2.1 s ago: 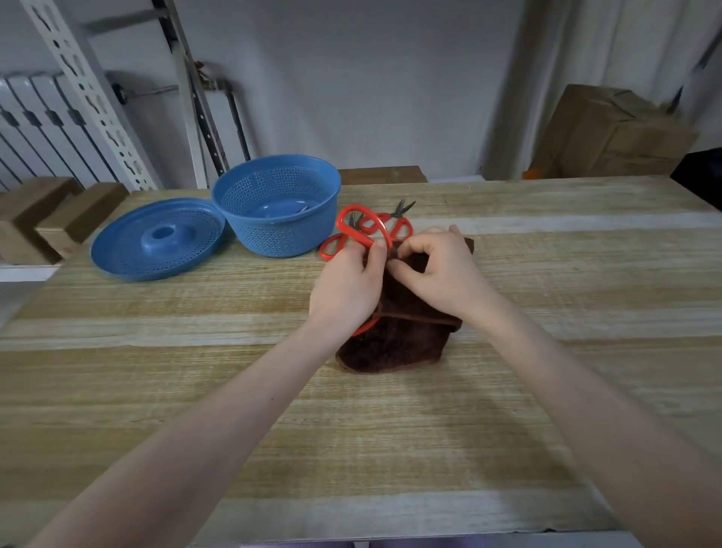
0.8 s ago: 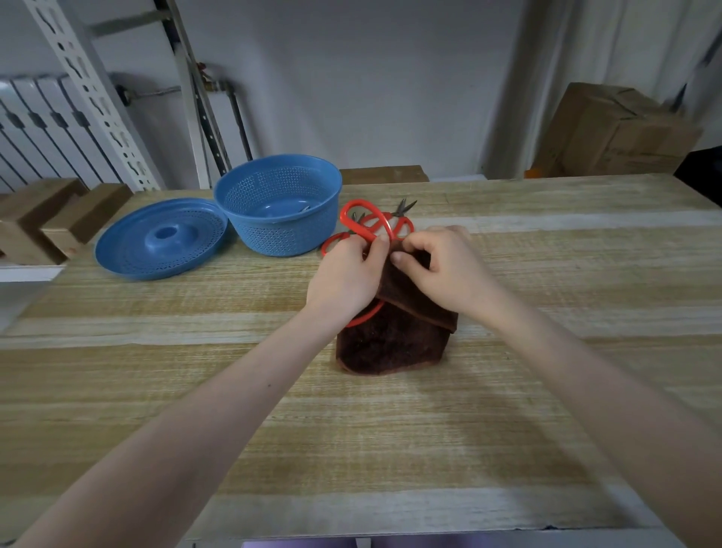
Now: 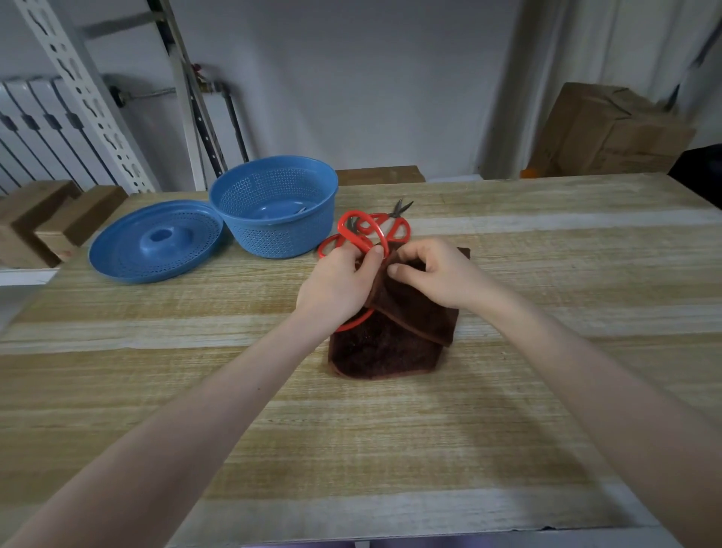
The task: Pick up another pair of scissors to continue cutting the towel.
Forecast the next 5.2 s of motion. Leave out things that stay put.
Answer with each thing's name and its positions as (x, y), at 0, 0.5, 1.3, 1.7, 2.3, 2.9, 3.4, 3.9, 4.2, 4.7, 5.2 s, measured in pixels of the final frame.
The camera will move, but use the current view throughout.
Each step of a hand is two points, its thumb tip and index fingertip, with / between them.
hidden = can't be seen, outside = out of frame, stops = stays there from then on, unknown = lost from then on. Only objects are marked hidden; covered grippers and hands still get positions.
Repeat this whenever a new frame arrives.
large red-handled scissors: (377, 260) (386, 262) (379, 271) (380, 275) (385, 274) (380, 274) (387, 274) (392, 276) (394, 281) (384, 274) (371, 267)
dark brown towel: (396, 319) (397, 319) (395, 317) (395, 319) (401, 315) (397, 319) (398, 320) (399, 321) (402, 323) (398, 320) (418, 292)
left hand: (377, 240)/(369, 273) (389, 247)/(372, 276) (384, 238)/(369, 274) (385, 242)/(370, 276) (385, 240)/(375, 273) (383, 240)/(371, 273) (391, 241)/(378, 271) (395, 242)/(384, 273) (398, 247)/(387, 280) (382, 236)/(377, 270) (361, 230)/(369, 259)
right hand: (385, 265)/(386, 275) (390, 277)/(387, 281) (389, 270)/(408, 278) (391, 277)/(415, 283) (423, 247)/(416, 270) (396, 272)/(415, 283) (395, 271)/(406, 283) (400, 276)/(412, 284) (411, 283)/(422, 290) (403, 262)/(411, 278) (466, 220)/(449, 222)

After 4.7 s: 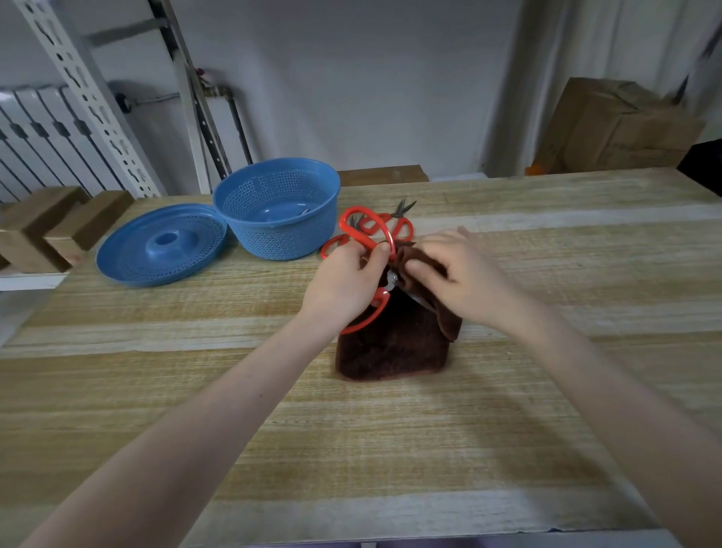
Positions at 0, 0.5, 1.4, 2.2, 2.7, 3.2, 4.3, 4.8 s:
large red-handled scissors: (386, 275) (373, 268) (377, 260) (371, 263) (377, 279) (381, 289) (382, 292) (374, 286)
dark brown towel: (400, 321) (420, 292) (403, 312) (398, 320) (407, 311) (404, 320) stops
left hand: (383, 237)/(379, 271) (362, 232)/(370, 260) (368, 224)/(375, 254) (361, 227)/(368, 255) (380, 244)/(370, 273) (389, 258)/(364, 283) (394, 261)/(369, 286) (383, 253)/(368, 275)
right hand: (404, 263)/(413, 279) (467, 220)/(450, 222) (447, 257)/(427, 262) (444, 304)/(453, 280) (417, 237)/(404, 278) (400, 292)/(405, 301) (403, 289)/(402, 294) (393, 276)/(398, 290)

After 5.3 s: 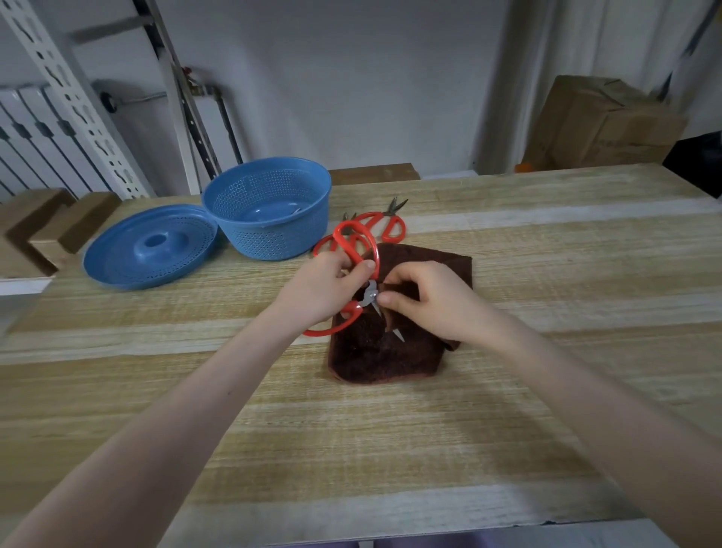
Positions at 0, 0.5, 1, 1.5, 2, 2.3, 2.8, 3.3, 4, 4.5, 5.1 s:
large red-handled scissors: (365, 288) (373, 287) (365, 264) (378, 252) (378, 271) (380, 268) (368, 269) (375, 273) (371, 265) (352, 262) (353, 252)
dark brown towel: (396, 321) (398, 322) (394, 324) (399, 325) (395, 325) (391, 326) (426, 269) (398, 313) (395, 316) (429, 289) (391, 312)
left hand: (370, 259)/(358, 286) (375, 254)/(361, 286) (364, 253)/(365, 268) (366, 237)/(367, 263) (383, 256)/(382, 272) (370, 249)/(370, 275) (370, 247)/(364, 286) (376, 254)/(365, 289) (371, 249)/(355, 288) (344, 251)/(347, 286) (358, 275)/(351, 293)
right hand: (374, 293)/(381, 300) (385, 263)/(397, 291) (380, 251)/(373, 258) (375, 260)/(409, 269) (383, 280)/(411, 296) (386, 276)/(402, 292) (471, 212)/(461, 220) (403, 267)/(400, 267) (393, 258)/(397, 259) (453, 206)/(446, 203) (381, 269)/(378, 267)

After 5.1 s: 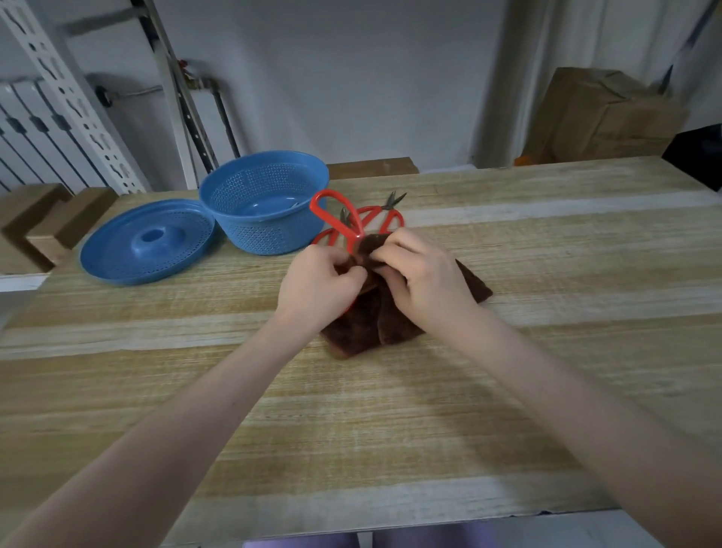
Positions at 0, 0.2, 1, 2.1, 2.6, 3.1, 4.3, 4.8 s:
large red-handled scissors: (352, 245) (359, 245) (363, 253) (369, 272) (377, 252) (377, 244) (362, 225) (376, 233)
dark brown towel: (390, 305) (397, 290) (419, 270) (413, 266) (412, 271) (403, 273) (418, 261) (390, 284)
left hand: (357, 268)/(351, 287) (360, 259)/(357, 280) (330, 246)/(342, 232) (344, 254)/(351, 258) (374, 266)/(378, 254) (374, 262)/(379, 251) (365, 239)/(367, 220) (368, 259)/(377, 235)
right hand: (380, 262)/(378, 260) (400, 232)/(391, 224) (450, 231)/(441, 218) (381, 266)/(404, 287) (390, 281)/(385, 274) (392, 265)/(380, 262) (450, 236)/(435, 246) (389, 251)/(381, 262)

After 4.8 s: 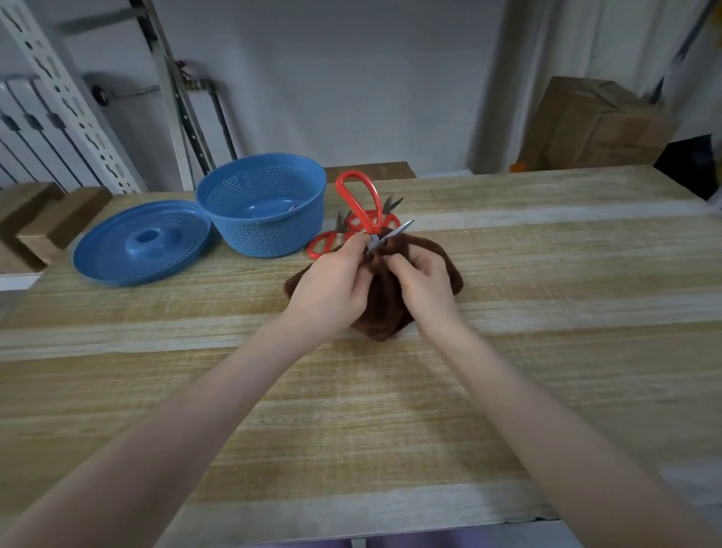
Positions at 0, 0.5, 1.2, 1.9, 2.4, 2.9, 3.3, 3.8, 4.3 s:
large red-handled scissors: (372, 237) (381, 236) (361, 230) (383, 232) (390, 239) (376, 232) (392, 237) (390, 245) (390, 230)
dark brown towel: (386, 288) (385, 287) (393, 294) (398, 282) (394, 296) (397, 274) (389, 284) (445, 251) (416, 278)
left hand: (364, 263)/(373, 239) (373, 266)/(383, 239) (361, 246)/(363, 220) (379, 254)/(385, 221) (384, 258)/(391, 227) (372, 250)/(376, 221) (382, 270)/(390, 230) (382, 262)/(390, 233) (376, 273)/(388, 256)
right hand: (385, 256)/(376, 266) (375, 251)/(370, 259) (430, 240)/(392, 281) (403, 246)/(392, 256) (402, 266)/(393, 281) (420, 240)/(399, 250) (390, 249)/(390, 276) (470, 213)/(461, 209) (386, 247)/(406, 247)

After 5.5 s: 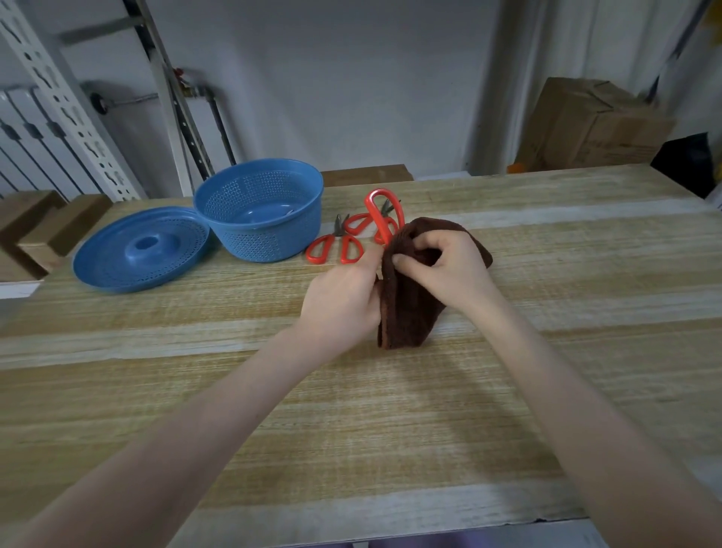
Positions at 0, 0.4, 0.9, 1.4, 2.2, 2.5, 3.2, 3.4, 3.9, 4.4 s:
left hand: (377, 277)/(389, 242) (375, 280)/(389, 255) (376, 276)/(390, 256) (378, 267)/(386, 260) (379, 272)/(390, 248) (381, 274)/(392, 251) (381, 272)/(387, 254) (375, 280)/(384, 258) (385, 275)/(398, 249) (384, 276)/(391, 258)
right hand: (389, 254)/(396, 259) (393, 257)/(393, 271) (392, 264)/(392, 266) (402, 243)/(414, 260) (394, 260)/(419, 273) (395, 255)/(396, 265) (408, 242)/(406, 255) (384, 259)/(404, 273) (399, 257)/(407, 273) (393, 265)/(395, 266)

